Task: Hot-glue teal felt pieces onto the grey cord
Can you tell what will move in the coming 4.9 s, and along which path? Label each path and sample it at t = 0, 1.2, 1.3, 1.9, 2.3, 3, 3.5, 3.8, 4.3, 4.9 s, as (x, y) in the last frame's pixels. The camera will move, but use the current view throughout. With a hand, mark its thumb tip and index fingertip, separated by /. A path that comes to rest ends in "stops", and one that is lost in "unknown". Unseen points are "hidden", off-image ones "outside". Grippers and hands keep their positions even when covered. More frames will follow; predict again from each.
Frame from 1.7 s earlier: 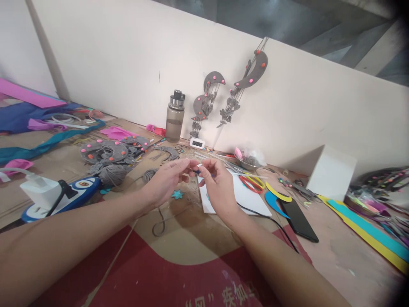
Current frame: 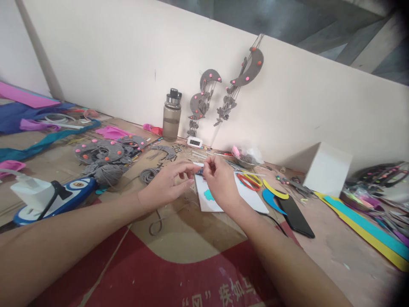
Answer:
teal felt flower: (175, 194) (175, 194) (175, 194) (175, 194) (175, 194) (175, 194) (175, 194) (175, 194) (175, 194) (184, 177)
left hand: (194, 180)/(204, 170) (195, 173)/(190, 174) (195, 174)/(190, 175) (192, 162)/(191, 172) (196, 168)/(193, 174) (192, 163)/(192, 173) (195, 175)/(185, 180) (188, 157)/(186, 171) (171, 193)/(177, 191) (181, 176)/(182, 176)
right hand: (207, 166)/(204, 166) (195, 171)/(194, 164) (195, 172)/(195, 163) (201, 163)/(193, 164) (197, 165)/(193, 165) (197, 166)/(191, 166) (191, 174)/(193, 163) (202, 162)/(196, 163) (187, 182)/(186, 180) (187, 185)/(186, 175)

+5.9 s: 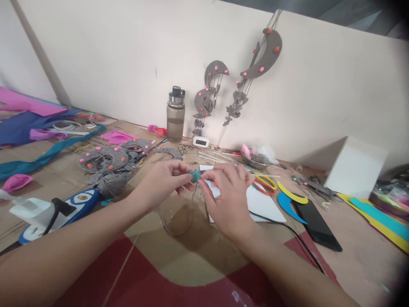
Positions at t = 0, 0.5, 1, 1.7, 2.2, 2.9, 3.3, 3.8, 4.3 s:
grey cord: (178, 234) (175, 232) (177, 235) (172, 236) (163, 227) (167, 223) (172, 224) (174, 224) (173, 229)
teal felt flower: (195, 176) (202, 179) (199, 182) (193, 177) (174, 158) (181, 162) (183, 167) (179, 162) (176, 159)
blue hot glue gun: (221, 181) (221, 181) (221, 181) (221, 181) (221, 181) (216, 176) (226, 161) (213, 163) (207, 167)
left hand: (197, 177)/(195, 177) (203, 185)/(201, 184) (197, 184)/(198, 184) (192, 176)/(192, 179) (177, 155)/(175, 157) (184, 161)/(184, 161) (184, 164)/(184, 166) (182, 161)/(180, 163) (180, 160)/(176, 161)
right hand: (204, 182)/(203, 180) (203, 183)/(202, 182) (205, 179)/(201, 178) (199, 182)/(199, 185) (164, 254)/(173, 236) (222, 185)/(225, 188) (223, 174)/(225, 165) (210, 175)/(209, 169) (207, 180)/(208, 171)

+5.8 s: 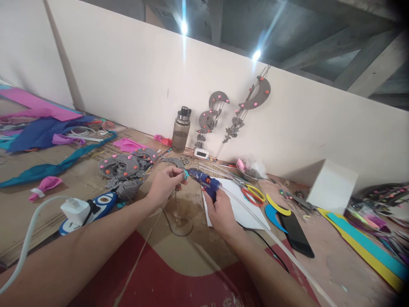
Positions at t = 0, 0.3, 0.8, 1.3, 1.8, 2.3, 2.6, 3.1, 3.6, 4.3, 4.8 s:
blue hot glue gun: (207, 182) (206, 182) (207, 181) (207, 182) (207, 182) (207, 182) (207, 182) (215, 178) (218, 185) (224, 199) (224, 199)
right hand: (206, 192)/(206, 183) (206, 193)/(205, 183) (206, 193)/(205, 182) (206, 192)/(205, 182) (206, 193)/(206, 182) (206, 192)/(205, 183) (206, 193)/(205, 183) (213, 186)/(215, 183) (221, 190)/(223, 193) (185, 184)/(195, 178) (197, 177)/(195, 176)

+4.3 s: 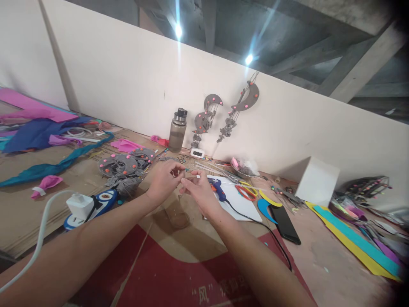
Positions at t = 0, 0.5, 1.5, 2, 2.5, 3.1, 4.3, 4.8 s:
right hand: (183, 179)/(192, 174) (194, 173)/(192, 172) stops

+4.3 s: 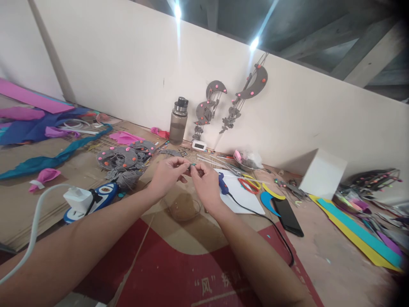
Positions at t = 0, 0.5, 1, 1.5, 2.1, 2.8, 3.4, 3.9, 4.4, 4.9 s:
teal felt flower: (192, 165) (191, 167) (191, 170) (188, 172) (189, 179) (190, 178) (191, 178) (191, 178) (190, 177) (194, 175)
left hand: (192, 163)/(190, 166) (191, 164)/(191, 167) (192, 165)/(191, 169) (190, 167)/(188, 170) (192, 175)/(190, 178) (191, 176)/(189, 178) (192, 175)/(188, 178) (191, 176)/(189, 179) (191, 172)/(190, 178) (194, 173)/(191, 175)
right hand: (194, 167)/(194, 175) (193, 167)/(198, 164) (194, 168)/(194, 169) (190, 169)/(191, 172) (191, 178)/(191, 181) (190, 179)/(191, 180) (191, 178)/(191, 180) (190, 178)/(191, 181) (194, 176)/(193, 178) (194, 175)/(194, 177)

